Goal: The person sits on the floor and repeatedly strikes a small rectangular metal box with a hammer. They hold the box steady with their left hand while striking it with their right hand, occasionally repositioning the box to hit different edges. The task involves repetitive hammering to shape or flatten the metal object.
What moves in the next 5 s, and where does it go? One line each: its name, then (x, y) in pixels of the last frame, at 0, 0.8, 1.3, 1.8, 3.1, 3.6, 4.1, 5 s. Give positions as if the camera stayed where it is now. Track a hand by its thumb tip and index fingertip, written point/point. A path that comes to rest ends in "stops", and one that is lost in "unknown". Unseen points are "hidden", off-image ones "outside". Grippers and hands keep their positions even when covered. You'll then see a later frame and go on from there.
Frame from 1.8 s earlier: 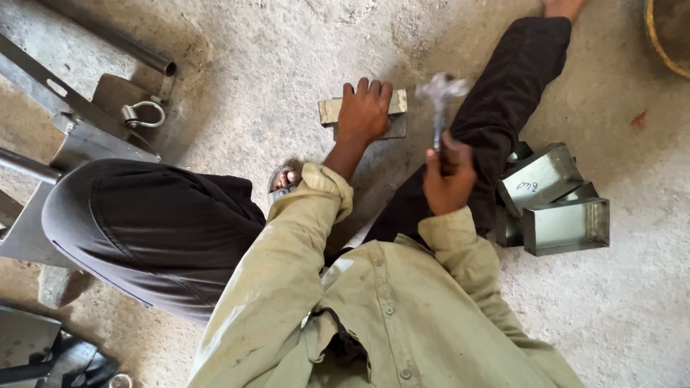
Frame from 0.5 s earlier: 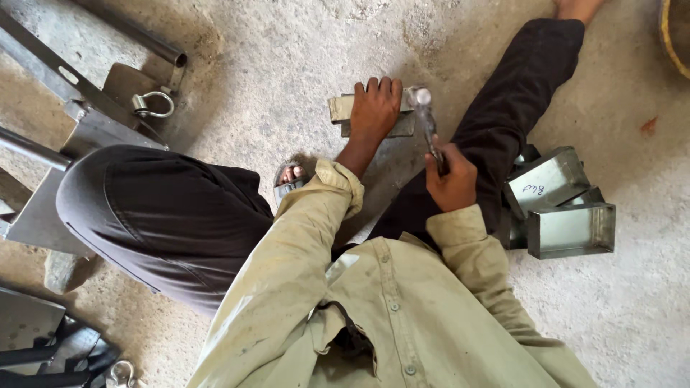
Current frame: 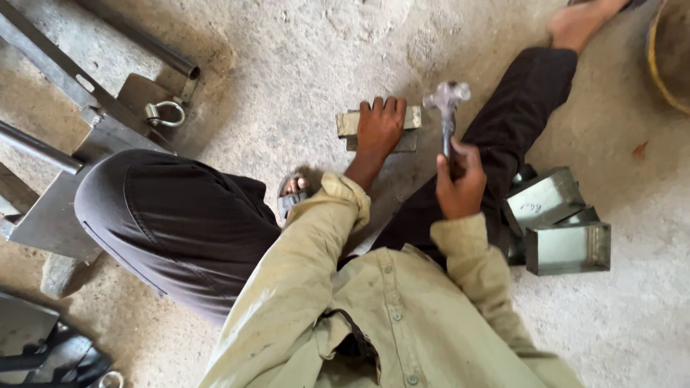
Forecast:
ball-peen hammer: (447, 121) (396, 126) (421, 160) (425, 136) (474, 176) (403, 125) (443, 139) (426, 147)
rectangular sheet-metal box: (378, 121) (410, 117) (371, 144) (368, 142) (399, 103) (405, 98) (374, 110) (347, 124)
left hand: (398, 113)/(398, 108) (386, 131)/(375, 104) (369, 121)/(358, 96) (353, 134)/(345, 107) (362, 108)/(371, 102) (371, 103)/(381, 101) (396, 99)/(388, 97) (368, 97)/(355, 109)
right hand: (440, 155)/(450, 142) (399, 169)/(408, 145) (417, 183)/(428, 165) (419, 165)/(432, 147) (439, 213)/(486, 197) (397, 162)/(410, 135) (430, 173)/(448, 148) (420, 165)/(431, 145)

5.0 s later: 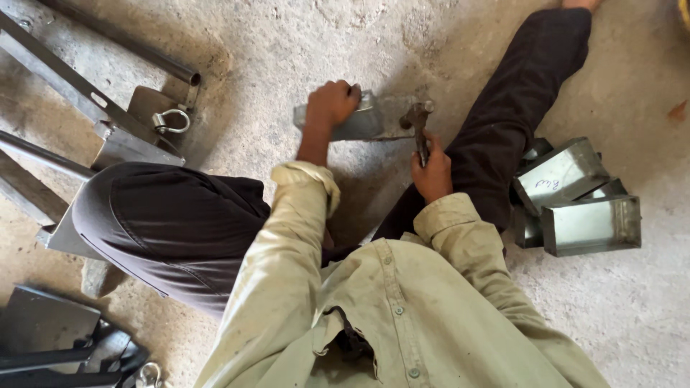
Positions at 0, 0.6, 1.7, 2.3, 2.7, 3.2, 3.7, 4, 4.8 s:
ball-peen hammer: (419, 134) (416, 134) (381, 137) (370, 151) (368, 146) (366, 144) (364, 144) (363, 149) (367, 152)
rectangular sheet-metal box: (340, 116) (352, 104) (353, 101) (357, 105) (357, 105) (360, 105) (359, 106) (360, 111) (352, 112)
left hand: (358, 87)/(347, 101) (360, 87)/(356, 62) (365, 89)/(343, 68) (370, 88)/(348, 69) (367, 82)/(352, 70) (366, 82)/(348, 69) (366, 80)/(348, 68) (364, 78)/(351, 69) (358, 82)/(347, 76)
right hand: (415, 153)/(424, 132) (413, 157)/(420, 133) (386, 148)/(392, 136) (375, 154)/(386, 146) (376, 150)/(386, 146) (369, 147)/(385, 149) (369, 153)/(386, 153) (368, 153)/(385, 152) (377, 161)/(393, 157)

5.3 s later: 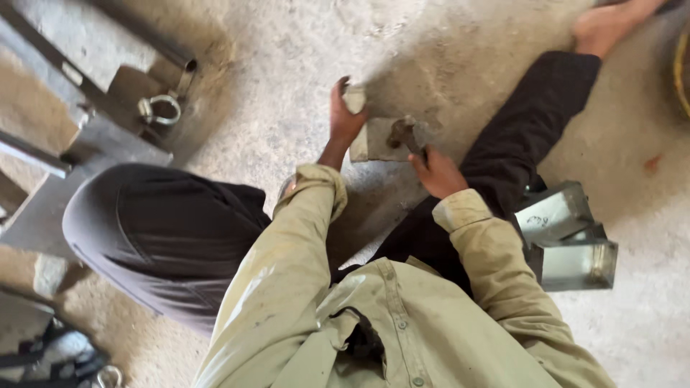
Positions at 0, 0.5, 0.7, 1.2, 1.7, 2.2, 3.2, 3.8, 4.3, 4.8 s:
ball-peen hammer: (411, 142) (434, 152) (432, 156) (448, 143) (444, 138) (427, 148) (446, 170) (461, 157) (451, 152) (486, 119)
rectangular sheet-metal box: (356, 116) (356, 133) (339, 157) (371, 127) (371, 117) (374, 114) hidden hidden hidden hidden
rectangular sheet-metal box: (577, 265) (577, 265) (577, 265) (577, 265) (577, 265) (577, 265) (596, 245) (400, 98) (383, 113) (385, 111)
left hand: (370, 102)/(346, 73) (370, 127)/(359, 121) (356, 133)/(334, 144) (400, 99)/(369, 119) (406, 97)/(375, 115) (396, 111)/(390, 106) (395, 67)/(389, 51) (384, 95)/(365, 69) (399, 99)/(400, 90) (401, 98)/(400, 96)
right hand: (411, 160)/(425, 162) (422, 160)/(425, 163) (423, 159)/(423, 160) (436, 152)/(431, 154) (433, 161)/(444, 149) (420, 163)/(422, 150) (564, 219)/(563, 229) (462, 165)/(476, 148) (441, 171)/(454, 149) (467, 150)/(504, 127)

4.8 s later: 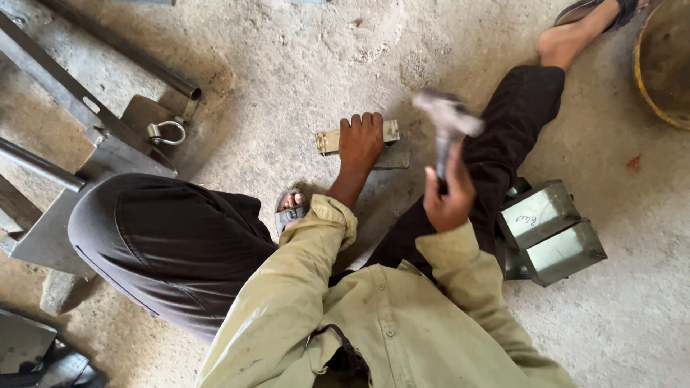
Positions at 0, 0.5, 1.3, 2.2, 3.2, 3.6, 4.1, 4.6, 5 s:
ball-peen hammer: (445, 138) (417, 148) (429, 145) (413, 171) (426, 175) (432, 172) (403, 170) (390, 173) (423, 182)
rectangular sheet-metal box: (358, 137) (358, 139) (360, 140) (357, 135) (366, 156) (399, 137) (390, 136) (391, 139) (363, 130)
left hand: (374, 126)/(374, 125) (376, 127)/(376, 126) (378, 125)/(377, 125) (383, 130)/(373, 105) (395, 127)/(379, 144) (367, 130)/(381, 130) (363, 133)/(378, 134) (371, 131)/(385, 138) (394, 123)/(380, 116)
right hand: (429, 165)/(458, 142) (419, 176)/(425, 148) (427, 174)/(437, 148) (409, 196)/(418, 179) (419, 205)/(436, 183) (423, 217)/(442, 188) (399, 207)/(410, 182) (393, 204)/(395, 178) (421, 216)/(428, 194)

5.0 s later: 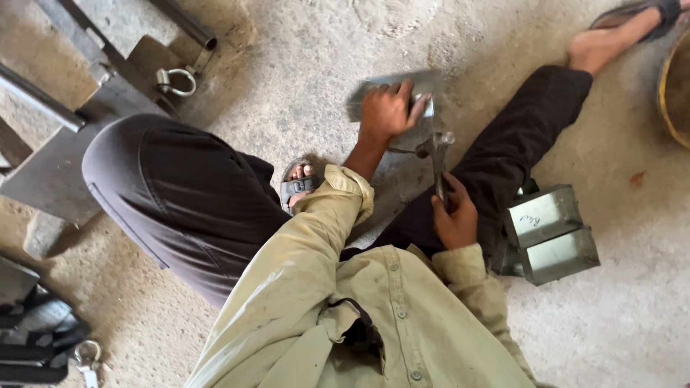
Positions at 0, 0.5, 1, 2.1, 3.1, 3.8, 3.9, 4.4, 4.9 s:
ball-peen hammer: (439, 164) (445, 156) (439, 142) (484, 119) (466, 126) (416, 114) (428, 112) (417, 121) (418, 124)
rectangular sheet-metal box: (395, 100) (380, 126) (369, 133) (389, 115) (388, 111) (434, 106) (436, 108) stops
left hand: (420, 99)/(404, 90) (398, 134)/(408, 114) (379, 111)/(390, 101) (406, 107)/(409, 101) (403, 104)/(409, 95) (406, 122)/(405, 99) (408, 122)/(406, 102) stops
right hand: (434, 198)/(444, 176) (438, 182)/(451, 163) (431, 178)/(446, 156) (463, 160)/(486, 140) (452, 162)/(472, 139) (417, 161)/(426, 132) (422, 160)/(437, 133) (416, 164)/(425, 137) (424, 163)/(430, 136)

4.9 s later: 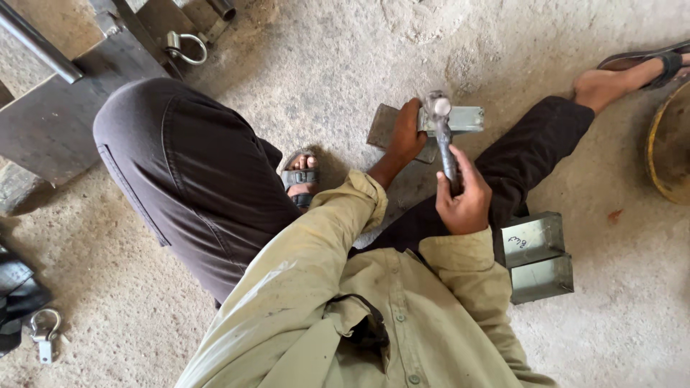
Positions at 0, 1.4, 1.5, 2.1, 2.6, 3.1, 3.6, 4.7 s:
ball-peen hammer: (443, 134) (474, 144) (468, 140) (458, 155) (439, 159) (440, 156) (438, 157) (484, 150)
rectangular sheet-metal box: (451, 119) (405, 119) (404, 116) (401, 116) (390, 125) (383, 122) stops
left hand: (419, 132)/(420, 104) (424, 112)/(427, 108) (425, 114)/(428, 108) (419, 113)/(426, 105) (409, 118)/(411, 103) (407, 157)/(403, 147) (432, 118)/(416, 120) (426, 114)/(412, 119)
right hand: (441, 173)/(453, 148) (455, 174)/(477, 158) (453, 176)/(474, 160) (443, 184)/(459, 169) (427, 187)/(442, 169) (427, 184)/(445, 166) (427, 183)/(445, 161) (466, 193)/(481, 174)

